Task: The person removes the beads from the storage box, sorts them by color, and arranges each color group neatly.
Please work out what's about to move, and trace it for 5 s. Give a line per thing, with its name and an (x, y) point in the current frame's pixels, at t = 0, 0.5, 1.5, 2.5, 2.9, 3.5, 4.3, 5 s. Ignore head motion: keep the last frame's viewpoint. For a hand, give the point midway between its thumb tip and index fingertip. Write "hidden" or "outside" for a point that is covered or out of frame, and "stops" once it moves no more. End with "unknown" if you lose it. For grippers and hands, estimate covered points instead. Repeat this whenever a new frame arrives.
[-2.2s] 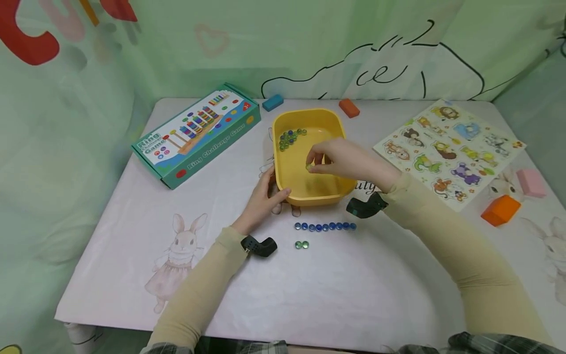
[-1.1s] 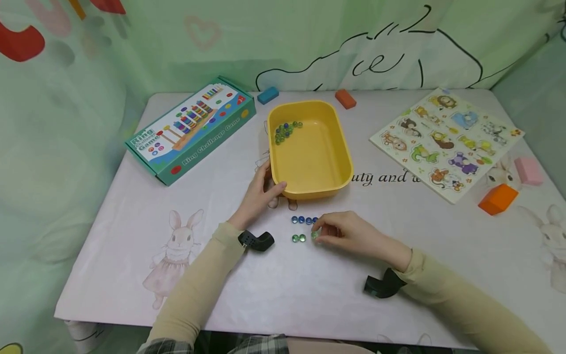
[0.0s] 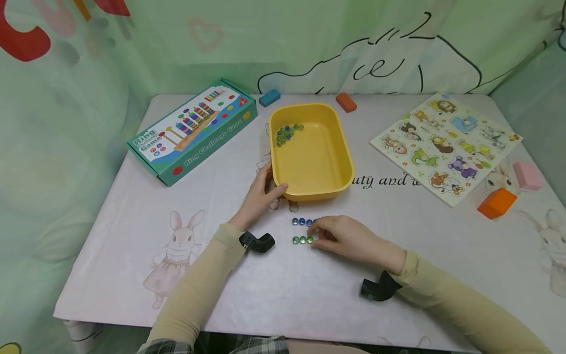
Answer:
green glass bead: hidden hidden hidden hidden hidden (300, 153) (332, 207) (318, 237)
right hand: (322, 240) (322, 211) (305, 145) (292, 147) (292, 151) (313, 155) (344, 212) (331, 239)

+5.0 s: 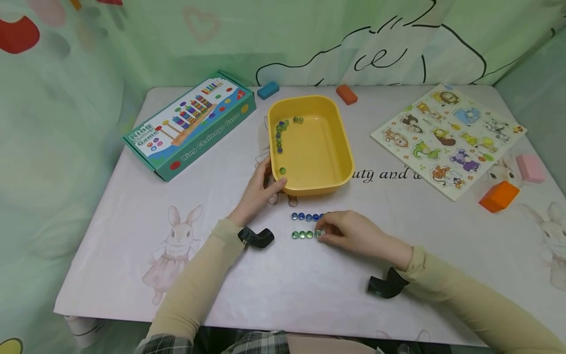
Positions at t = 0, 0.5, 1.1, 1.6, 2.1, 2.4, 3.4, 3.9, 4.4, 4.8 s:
green glass bead: (282, 170) (282, 170) (282, 170) (282, 170) (282, 170) (279, 160) (289, 162) (305, 170) (328, 209) (328, 233)
right hand: (331, 235) (329, 235) (329, 209) (309, 166) (296, 156) (294, 160) (303, 161) (319, 171) (341, 213) (339, 236)

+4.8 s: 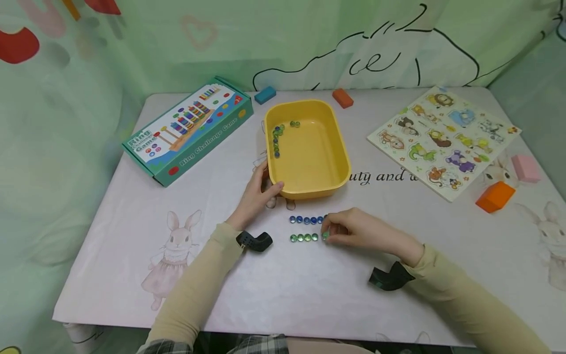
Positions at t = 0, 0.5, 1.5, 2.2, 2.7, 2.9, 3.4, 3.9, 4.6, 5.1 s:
blue glass bead: (277, 154) (277, 154) (277, 154) (277, 154) (277, 154) (277, 154) (278, 159) (283, 156) (327, 171) (356, 208)
right hand: (337, 238) (335, 240) (331, 209) (303, 161) (293, 155) (291, 154) (290, 159) (296, 156) (340, 173) (370, 209)

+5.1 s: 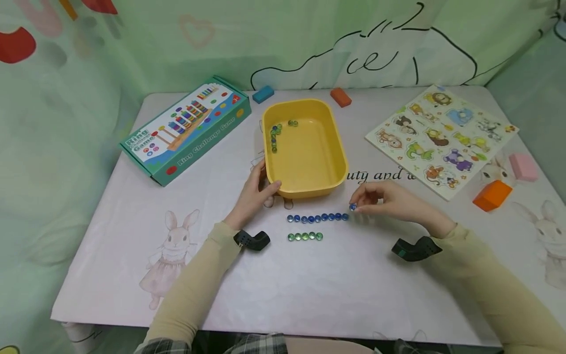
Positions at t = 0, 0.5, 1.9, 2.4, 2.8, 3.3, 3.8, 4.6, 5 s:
green glass bead: (274, 150) (274, 150) (274, 150) (274, 150) (274, 150) (274, 150) (277, 158) (297, 160) (311, 170)
right hand: (366, 208) (364, 218) (352, 209) (316, 175) (297, 156) (290, 152) (289, 157) (310, 161) (325, 171)

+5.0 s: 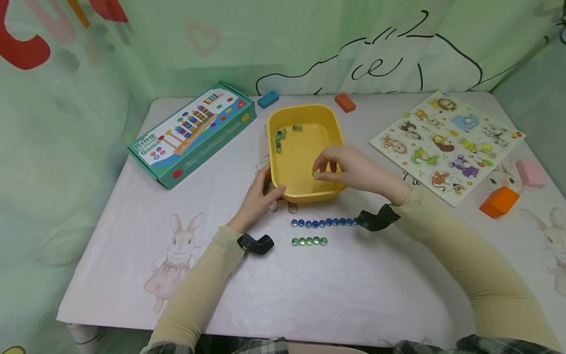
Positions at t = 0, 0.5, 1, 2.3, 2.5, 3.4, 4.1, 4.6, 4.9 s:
green glass bead: (316, 174) (340, 204) (338, 240) (330, 239) stops
right hand: (329, 175) (352, 207) (350, 242) (340, 239) (336, 230) (303, 154) (294, 150) (293, 157) (294, 160)

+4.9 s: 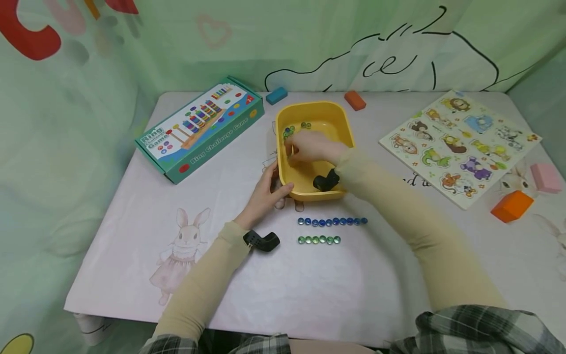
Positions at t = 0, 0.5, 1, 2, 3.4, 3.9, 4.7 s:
green glass bead: (290, 156) (302, 162) (333, 185) (348, 239) stops
right hand: (302, 158) (315, 163) (344, 189) (358, 242) (321, 163) (307, 149) (304, 153)

